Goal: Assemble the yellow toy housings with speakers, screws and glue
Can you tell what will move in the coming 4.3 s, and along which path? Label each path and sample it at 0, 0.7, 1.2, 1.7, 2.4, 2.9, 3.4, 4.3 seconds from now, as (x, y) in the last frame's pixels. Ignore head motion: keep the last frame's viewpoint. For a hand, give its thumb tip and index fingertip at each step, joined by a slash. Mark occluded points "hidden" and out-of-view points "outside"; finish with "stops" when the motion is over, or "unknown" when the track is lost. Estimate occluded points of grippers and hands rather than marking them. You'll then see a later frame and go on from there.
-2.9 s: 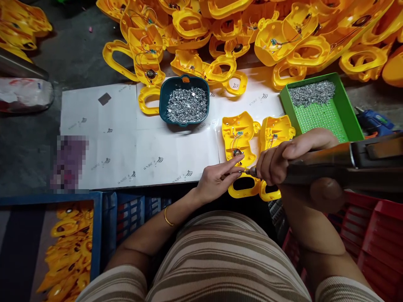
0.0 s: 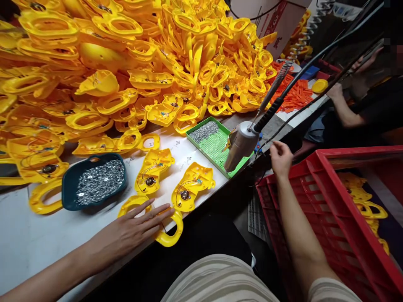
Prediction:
blue hot glue gun: (256, 143) (302, 158) (239, 204) (228, 201) (224, 202) (224, 202) (223, 198) (194, 166)
yellow toy housing with speaker: (150, 179) (145, 182) (146, 184) (146, 184) (146, 184) (146, 184) (146, 184) (145, 189)
yellow toy housing with speaker: (186, 195) (172, 205) (161, 214) (160, 215) (158, 217) (158, 217) (161, 211) (163, 212)
left hand: (150, 228)/(174, 226) (160, 226)/(162, 194) (198, 215)/(181, 183) (202, 210)/(186, 183) (202, 210)/(188, 183) (202, 210)/(188, 183) (200, 216)/(187, 185) (184, 176)/(165, 153)
right hand: (271, 148)/(271, 145) (277, 170)/(287, 159) (232, 222)/(228, 211) (228, 215)/(226, 215) (225, 215)/(227, 221) (225, 216)/(230, 221) (230, 212)/(227, 218) (195, 177)/(197, 181)

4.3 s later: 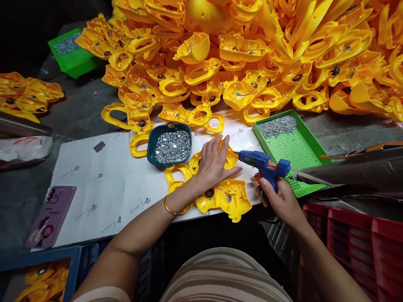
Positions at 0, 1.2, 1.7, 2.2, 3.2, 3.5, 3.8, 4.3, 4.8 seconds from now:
blue hot glue gun: (264, 166) outside (399, 185) (341, 168) stops
left hand: (239, 168)/(229, 137) (237, 167)/(228, 136) (226, 188)/(218, 162) (224, 205)/(207, 175) (214, 196)/(212, 194) (214, 194)/(214, 192) (214, 194)/(214, 191) (214, 195)/(214, 193) (215, 195)/(214, 195)
right hand: (260, 178)/(254, 180) (356, 257)/(331, 236) (373, 175)/(372, 194) unknown

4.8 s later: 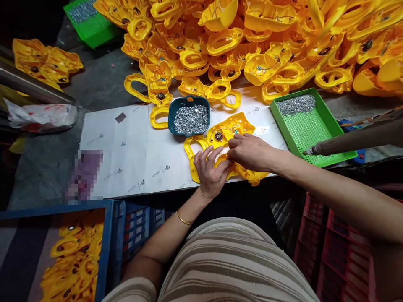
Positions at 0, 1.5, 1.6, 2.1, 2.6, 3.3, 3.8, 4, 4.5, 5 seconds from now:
yellow toy housing with speaker: (227, 169) (232, 167) (232, 166) (232, 166) (230, 165) (230, 166) (219, 177) (218, 179) (222, 181) (220, 171)
left hand: (231, 163)/(231, 163) (264, 165)/(261, 163) (263, 164)/(260, 165) (263, 163)/(264, 160) (261, 162)/(259, 164) (261, 163)/(259, 166) (250, 172)/(251, 174) (250, 175)/(248, 169) (255, 173)/(250, 163) (216, 135)/(212, 129)
right hand: (233, 158)/(232, 160) (276, 162)/(273, 161) (277, 163)/(274, 162) (275, 161)/(273, 164) (278, 163)/(269, 156) (270, 164)/(259, 161) (254, 171)/(246, 166) (252, 174)/(244, 168) (253, 168)/(244, 163) (249, 136)/(245, 133)

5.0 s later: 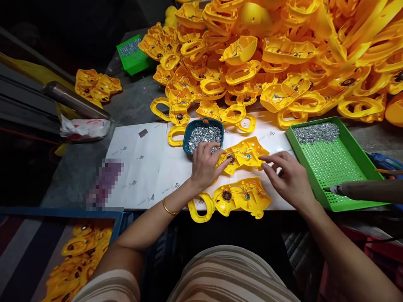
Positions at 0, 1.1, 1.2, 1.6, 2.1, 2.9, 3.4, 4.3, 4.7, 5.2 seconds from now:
yellow toy housing with speaker: (234, 158) (232, 159) (232, 159) (232, 162) (234, 160) (237, 163) (242, 162) stops
left hand: (228, 159)/(225, 152) (226, 153)/(229, 151) (226, 153)/(230, 153) (234, 155)/(234, 157) (235, 153)/(236, 154) (250, 156)/(252, 157) (259, 155)/(261, 156) (268, 154)/(264, 155) (270, 157)/(265, 159) (271, 159)/(265, 161)
right hand: (263, 166)/(259, 161) (236, 159)/(236, 160) (237, 159)/(237, 160) (240, 156)/(238, 156) (243, 151)/(242, 153) (256, 150)/(254, 150) (265, 149)/(262, 151) (278, 154)/(269, 160) (277, 158)/(268, 165) (276, 160)/(266, 166)

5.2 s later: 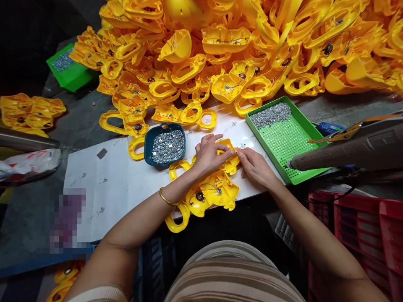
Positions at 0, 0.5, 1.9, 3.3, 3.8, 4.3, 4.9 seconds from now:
yellow toy housing with speaker: (210, 162) (205, 163) (189, 161) hidden hidden hidden outside
yellow toy housing with speaker: (203, 196) (203, 196) (203, 196) hidden hidden outside outside
left hand: (234, 152)/(230, 155) (227, 151)/(227, 154) (192, 165)/(203, 140) (323, 236)/(336, 188) outside unknown
right hand: (236, 152)/(232, 159) (223, 146)/(227, 155) (228, 134)/(222, 141) unknown

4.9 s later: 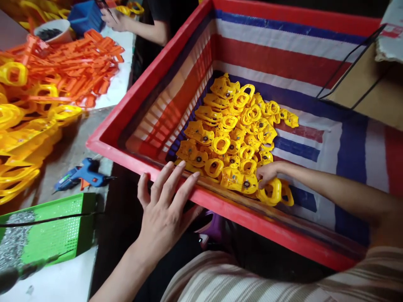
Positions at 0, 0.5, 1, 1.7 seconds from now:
yellow toy housing with speaker: (252, 183) (243, 184) (245, 192) hidden
yellow toy housing with speaker: (268, 190) (273, 197) (273, 197) hidden
left hand: (200, 200)/(198, 173) (199, 198)/(199, 173) (199, 199)/(198, 172) outside
right hand: (260, 191)/(265, 186) (252, 189)/(254, 183) (251, 161)/(254, 158) outside

